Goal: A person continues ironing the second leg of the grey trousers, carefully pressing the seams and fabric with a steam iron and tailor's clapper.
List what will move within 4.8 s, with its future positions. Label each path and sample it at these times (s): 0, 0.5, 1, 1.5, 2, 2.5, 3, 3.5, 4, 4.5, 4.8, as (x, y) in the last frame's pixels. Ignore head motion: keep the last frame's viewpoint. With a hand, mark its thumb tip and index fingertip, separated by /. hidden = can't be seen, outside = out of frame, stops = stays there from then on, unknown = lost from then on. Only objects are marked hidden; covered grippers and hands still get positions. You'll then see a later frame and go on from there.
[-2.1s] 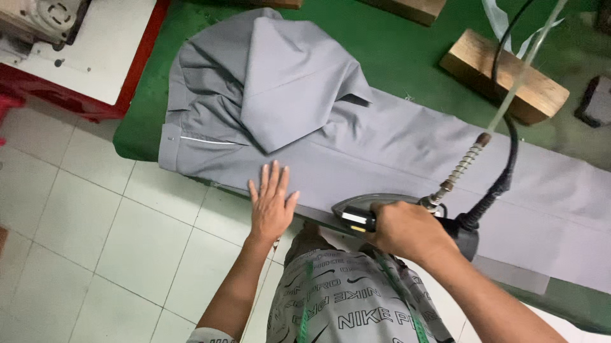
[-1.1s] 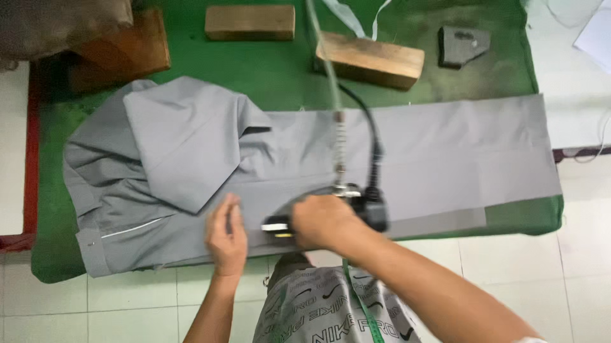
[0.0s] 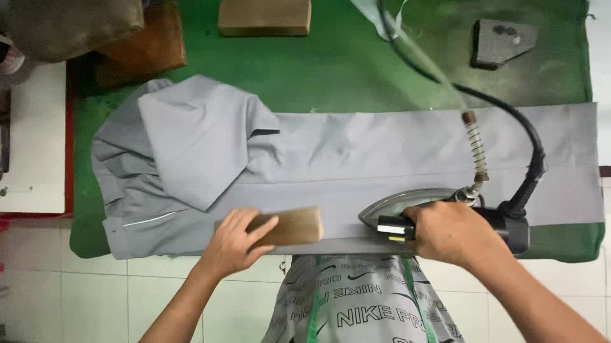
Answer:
black steam iron: (444, 221) (416, 225) (328, 219) (459, 187) (468, 220) (442, 226) (304, 239) (447, 231) (529, 191) (330, 181) (261, 195)
light wooden tailor's clapper: (272, 228) (296, 242) (240, 240) (375, 235) (383, 164) (277, 216) (206, 242) (317, 233) (449, 231) (359, 241) (242, 244)
left hand: (274, 246)/(277, 220) (291, 262)/(300, 234) (242, 262)/(246, 236) (371, 256)/(388, 229) (389, 189)/(393, 158) (284, 240)/(288, 210) (207, 266)/(201, 231) (320, 255)/(316, 216) (448, 257)/(456, 213) (356, 267)/(362, 226) (248, 266)/(246, 232)
right hand: (411, 246)/(420, 235) (380, 247)/(398, 233) (273, 215)/(308, 208) (431, 165)/(459, 168) (443, 243)/(448, 234) (402, 254)/(418, 238) (257, 271)/(282, 260) (429, 248)/(427, 242) (522, 196)/(528, 186) (301, 194)/(308, 187) (238, 204)/(244, 199)

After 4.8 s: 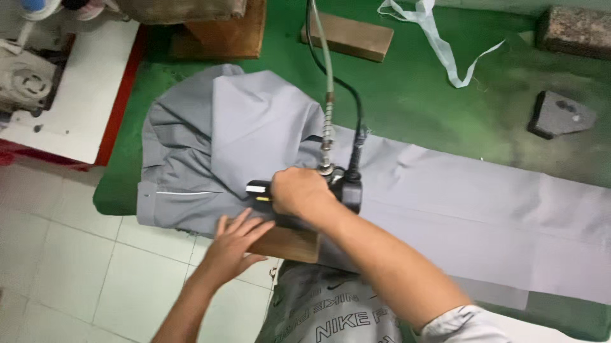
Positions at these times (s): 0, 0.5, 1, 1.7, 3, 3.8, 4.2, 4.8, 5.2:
black steam iron: (305, 198) (438, 219) (492, 232) (466, 251) (581, 291) (576, 77) (532, 86) stops
light wooden tailor's clapper: (269, 240) (344, 258) (312, 196) (347, 212) (444, 269) (265, 235) (350, 245) (355, 248) (284, 237)
grey trousers: (368, 195) (368, 195) (368, 195) (368, 195) (368, 195) (368, 195) (368, 195) (368, 195) (301, 169)
left hand: (269, 264)/(276, 229) (341, 279)/(347, 242) (318, 220)/(317, 184) (343, 235)/(346, 198) (444, 293)/(458, 254) (254, 249)/(271, 221) (350, 264)/(351, 232) (286, 263)/(276, 227) (252, 112)/(251, 100)
right hand: (284, 201)/(287, 197) (410, 230)/(421, 225) (475, 242)/(487, 241) (451, 271)/(447, 261) (567, 275)/(574, 272) (605, 12)/(610, 25) (525, 135)/(533, 118) (333, 270)/(323, 235) (279, 208)/(281, 199)

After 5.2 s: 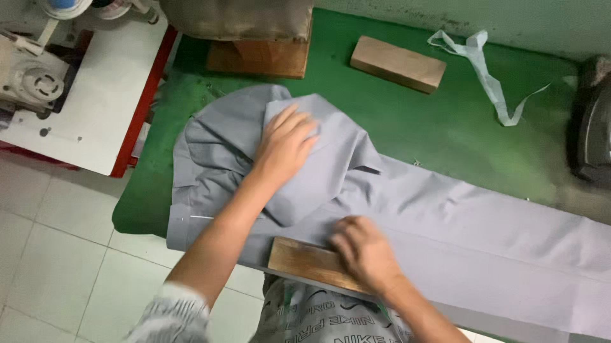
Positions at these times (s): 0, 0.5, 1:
left hand: (316, 142)/(316, 129) (300, 116)/(299, 114) (319, 330)/(312, 325)
right hand: (334, 243)/(333, 232) (335, 219)/(334, 199) (329, 205)/(326, 184)

